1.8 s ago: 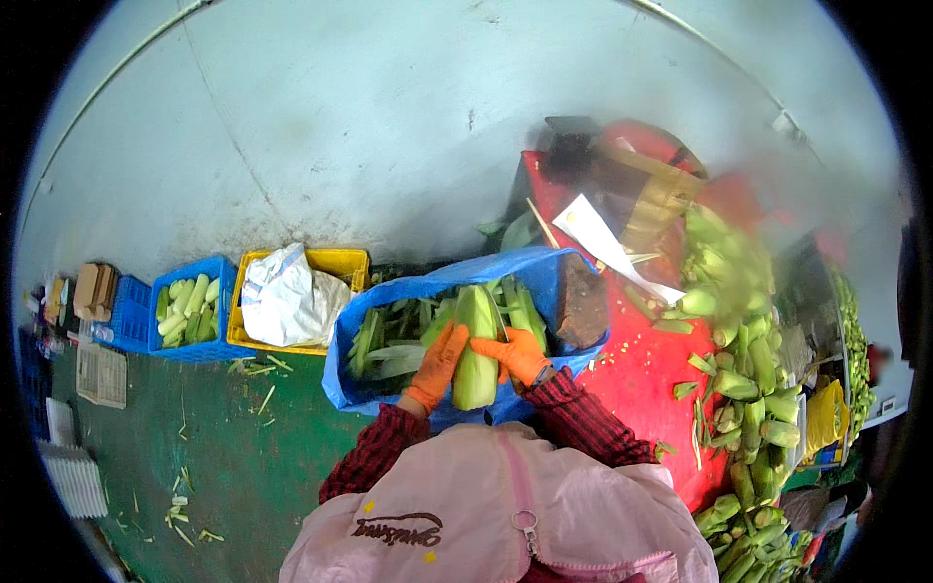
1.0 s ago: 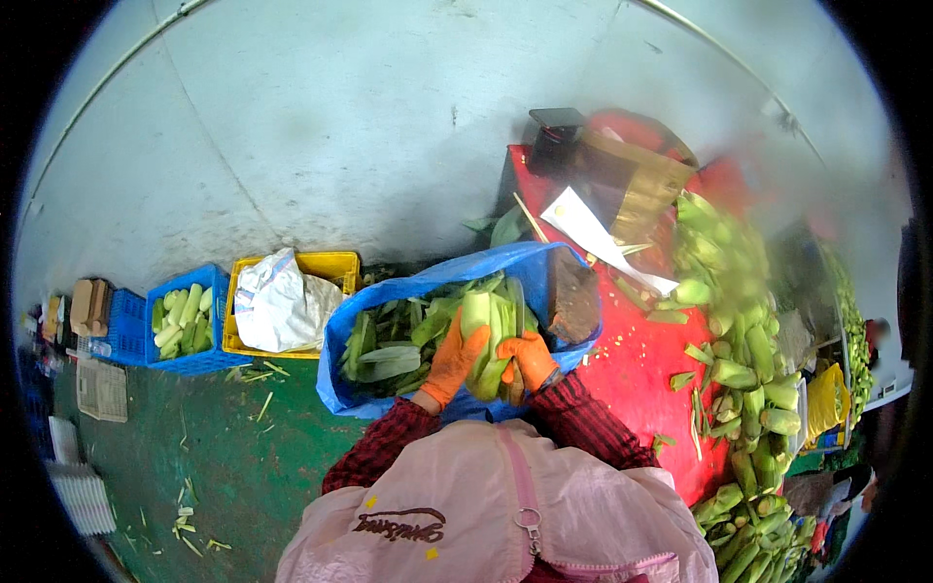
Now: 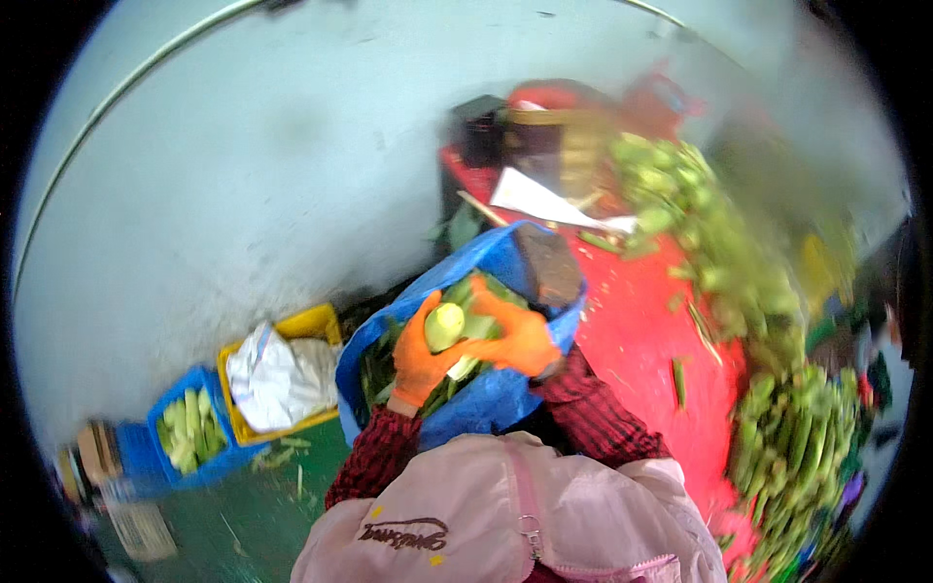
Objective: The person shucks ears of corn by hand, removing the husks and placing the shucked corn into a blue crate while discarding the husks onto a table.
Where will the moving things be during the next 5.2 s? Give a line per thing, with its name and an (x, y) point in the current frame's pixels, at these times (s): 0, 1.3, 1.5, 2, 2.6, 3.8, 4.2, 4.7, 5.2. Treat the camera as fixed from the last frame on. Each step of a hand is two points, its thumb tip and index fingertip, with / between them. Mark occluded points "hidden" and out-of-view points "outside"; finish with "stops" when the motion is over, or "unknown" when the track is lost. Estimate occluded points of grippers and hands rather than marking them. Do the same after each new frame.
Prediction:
small knife with wooden handle: hidden (647, 485) (627, 455) (741, 425) hidden (527, 337) (501, 323) (559, 226) (508, 306)
ear of corn: hidden (749, 446) (749, 446) (748, 428) (726, 352) (502, 325) (491, 339) (455, 363) (505, 309)
left hand: (463, 343)/(436, 299) (439, 334)/(440, 323) (433, 327)/(432, 317) (405, 305)/(394, 297) (599, 309)/(609, 314) (466, 307)/(496, 300) (457, 318)/(489, 311) (421, 338)/(460, 317) (497, 303)/(497, 291)
right hand: (469, 339)/(482, 289) (631, 480)/(620, 475) (619, 450)/(604, 440) (729, 436)/(753, 441) (698, 380)/(734, 351) (513, 346)/(501, 299) (499, 323)/(495, 308) (538, 231)/(529, 249) (494, 345)/(504, 288)

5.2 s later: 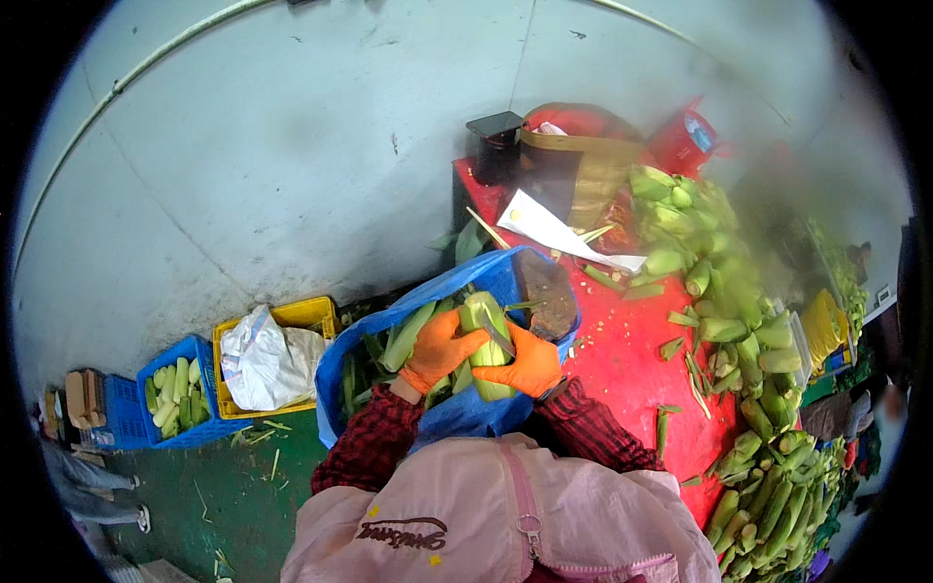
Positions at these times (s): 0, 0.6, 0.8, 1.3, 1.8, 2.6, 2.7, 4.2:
small knife with wooden handle: (497, 337) (507, 335) (519, 324) (539, 319) (562, 314) hidden hidden (689, 452)
ear of corn: (488, 344) (491, 355) (499, 354) (563, 316) (532, 346) (535, 336) (544, 331) (656, 434)
left hand: (485, 333)/(489, 321) (471, 344)/(474, 333) (493, 342)/(496, 333) (430, 344)/(423, 347) (526, 334)/(527, 306) (467, 346)/(474, 337) (452, 346)/(458, 337) (601, 410)/(599, 410)
right hand: (476, 374)/(497, 317) (488, 357)/(503, 318) (491, 350)/(510, 325) (578, 309)/(587, 287) (530, 344)/(521, 302) (546, 317)/(543, 301) (570, 313)/(560, 300) (687, 445)/(666, 407)

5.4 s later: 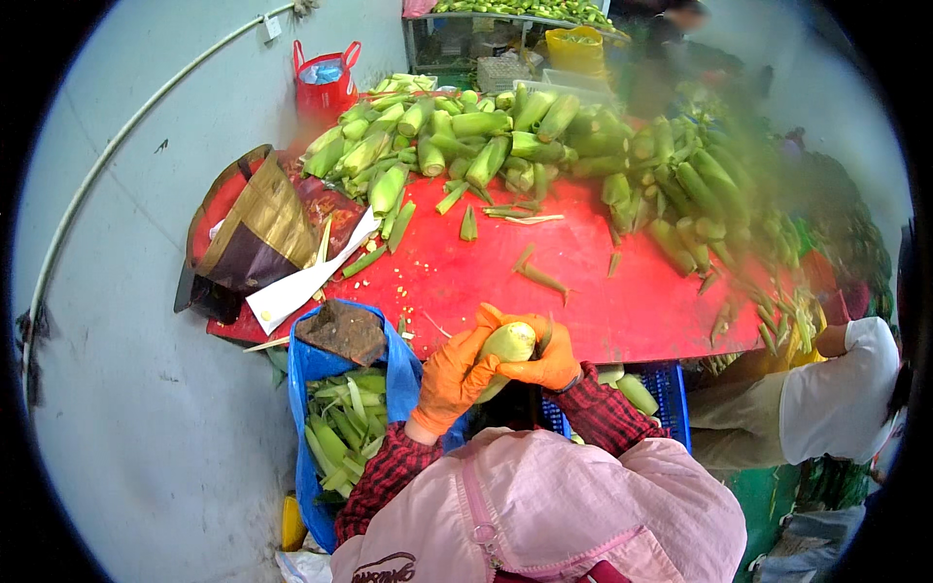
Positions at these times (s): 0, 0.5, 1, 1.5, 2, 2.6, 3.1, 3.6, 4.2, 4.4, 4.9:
small knife with wooden handle: (545, 340) (539, 337) (541, 324) (523, 249) (511, 204) (478, 212) (428, 342) (390, 433) (365, 462) (351, 440) (343, 431)
ear of corn: (504, 357) (491, 374) (496, 340) (619, 399) hidden hidden hidden hidden hidden hidden hidden
ear of corn: (487, 162) (487, 162) (487, 162) (487, 162) (487, 162) (465, 173) (364, 371) (364, 445) (362, 467) (357, 478) (340, 474)
left hand: (503, 361)/(492, 323) (455, 355)/(453, 352) (426, 362)/(456, 374) (378, 379)/(399, 403) (386, 380)/(403, 390) (373, 418)/(385, 420) (339, 374)/(362, 351) (341, 435)/(349, 411) (335, 459)/(344, 438) (333, 474)/(343, 445) (325, 476)/(331, 448)
right hand: (500, 370)/(493, 324) (500, 377)/(488, 338) (539, 301)/(499, 294) (617, 369)/(617, 368) (503, 210)/(501, 213) (468, 178)/(469, 195) (413, 357)/(411, 379) (399, 411)/(340, 409) (378, 462)/(339, 455) (354, 431)/(332, 429) (344, 459)/(361, 452)

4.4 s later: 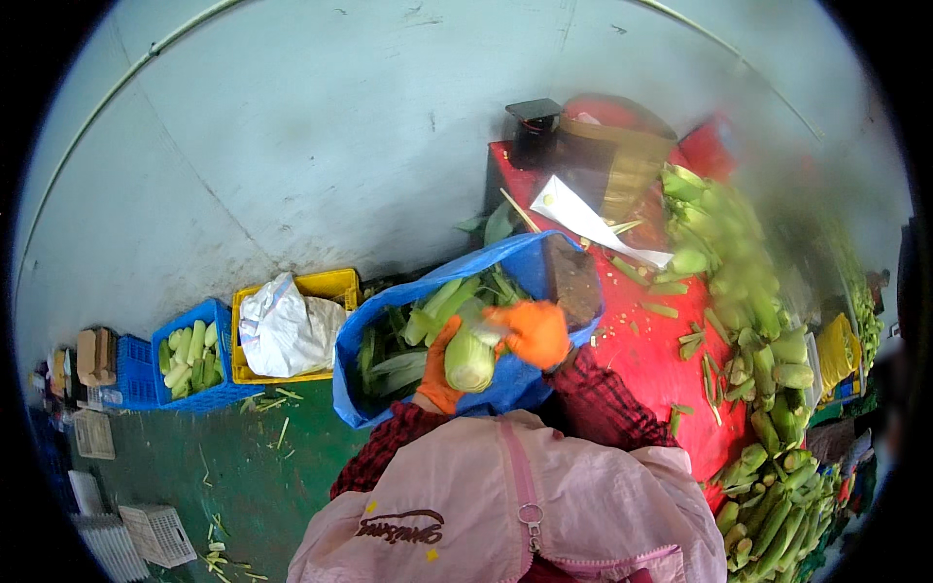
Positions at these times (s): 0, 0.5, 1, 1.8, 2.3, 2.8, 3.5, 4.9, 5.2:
small knife with wooden handle: (493, 329) (494, 318) (513, 324) (526, 327) (515, 317) (543, 294) (522, 307) (581, 314) hidden
ear of corn: (471, 351) (466, 333) (482, 337) (489, 336) (469, 318) (434, 313) (479, 319) (540, 311) (604, 366)
left hand: (447, 322)/(480, 322) (443, 315)/(467, 310) (483, 322)/(486, 313) (486, 324)/(471, 301) (474, 297)/(472, 293) (413, 281)/(426, 279) (486, 307)/(469, 273) (491, 340)/(491, 273) (484, 329)/(499, 312)
right hand: (504, 329)/(496, 307) (471, 329)/(474, 340) (492, 338)/(494, 341) (509, 326)/(506, 322) (491, 332)/(490, 326) (513, 296)/(519, 294) (503, 313)/(498, 309) (561, 301)/(551, 282) (582, 362)/(601, 332)

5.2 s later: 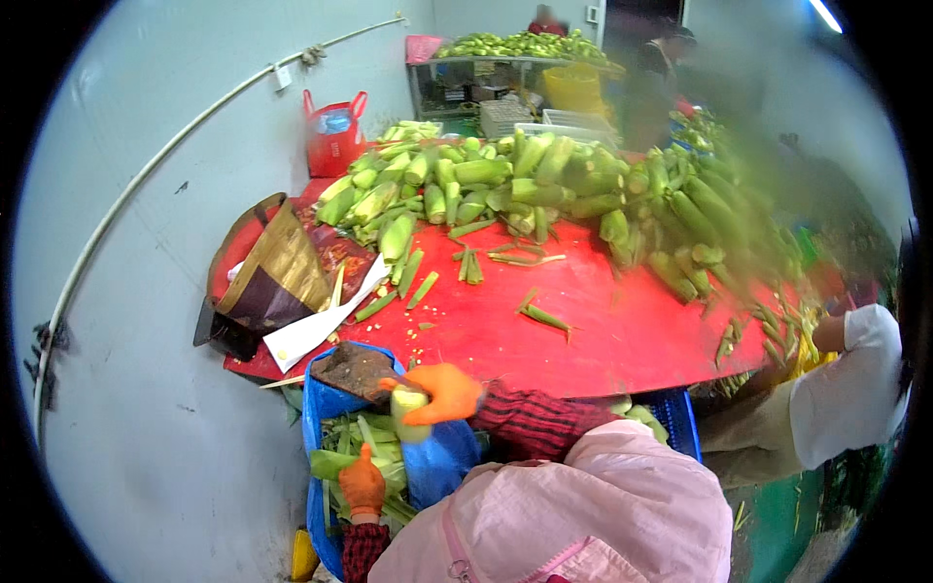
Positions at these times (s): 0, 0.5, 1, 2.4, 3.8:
small knife with wooden handle: hidden hidden hidden (605, 227) (536, 272)
ear of corn: (411, 412) (608, 411) hidden hidden hidden
green ear of corn: hidden hidden hidden (586, 223) (570, 324)
left hand: (372, 464)/(362, 444) (383, 474)/(347, 451) (391, 486)/(364, 470) (355, 453)/(337, 449) (351, 437)/(340, 432)
right hand: (411, 417)/(395, 384) (619, 415)/(631, 413) (590, 258)/(584, 259) (593, 239)/(606, 234) (532, 280)/(538, 274)

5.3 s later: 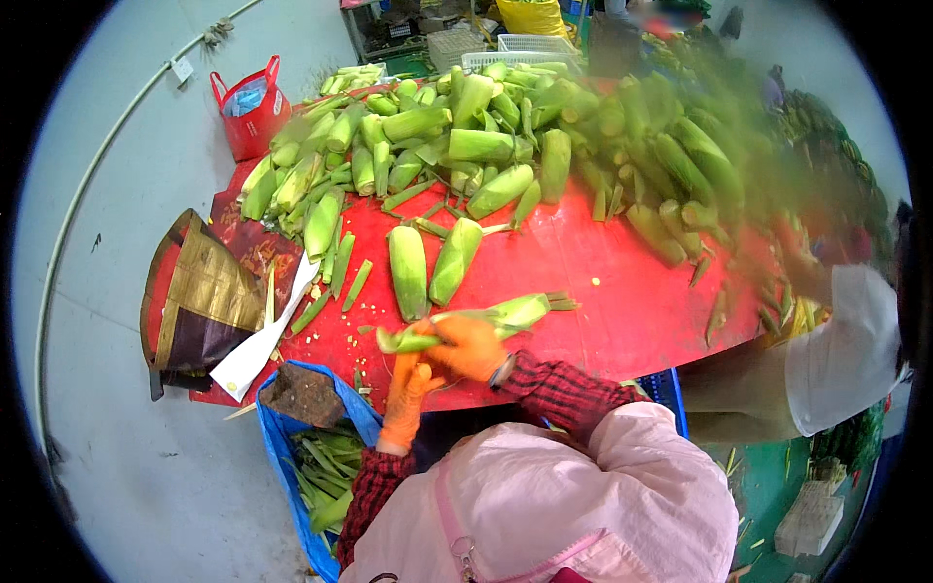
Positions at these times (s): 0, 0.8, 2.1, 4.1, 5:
small knife with wooden handle: (434, 338) (536, 329) (361, 491) (328, 478) (286, 491)
green ear of corn: (499, 318) (500, 331) (341, 498) (343, 507) (355, 527)
left hand: (417, 368)/(409, 343) (335, 467)/(301, 453) (317, 509)/(317, 486) (336, 510)/(327, 491) (338, 541)/(344, 491)
right hand: (432, 354)/(424, 332) (516, 285)/(522, 300) (372, 486)/(321, 480) (350, 500)/(348, 496) (309, 509)/(320, 506)

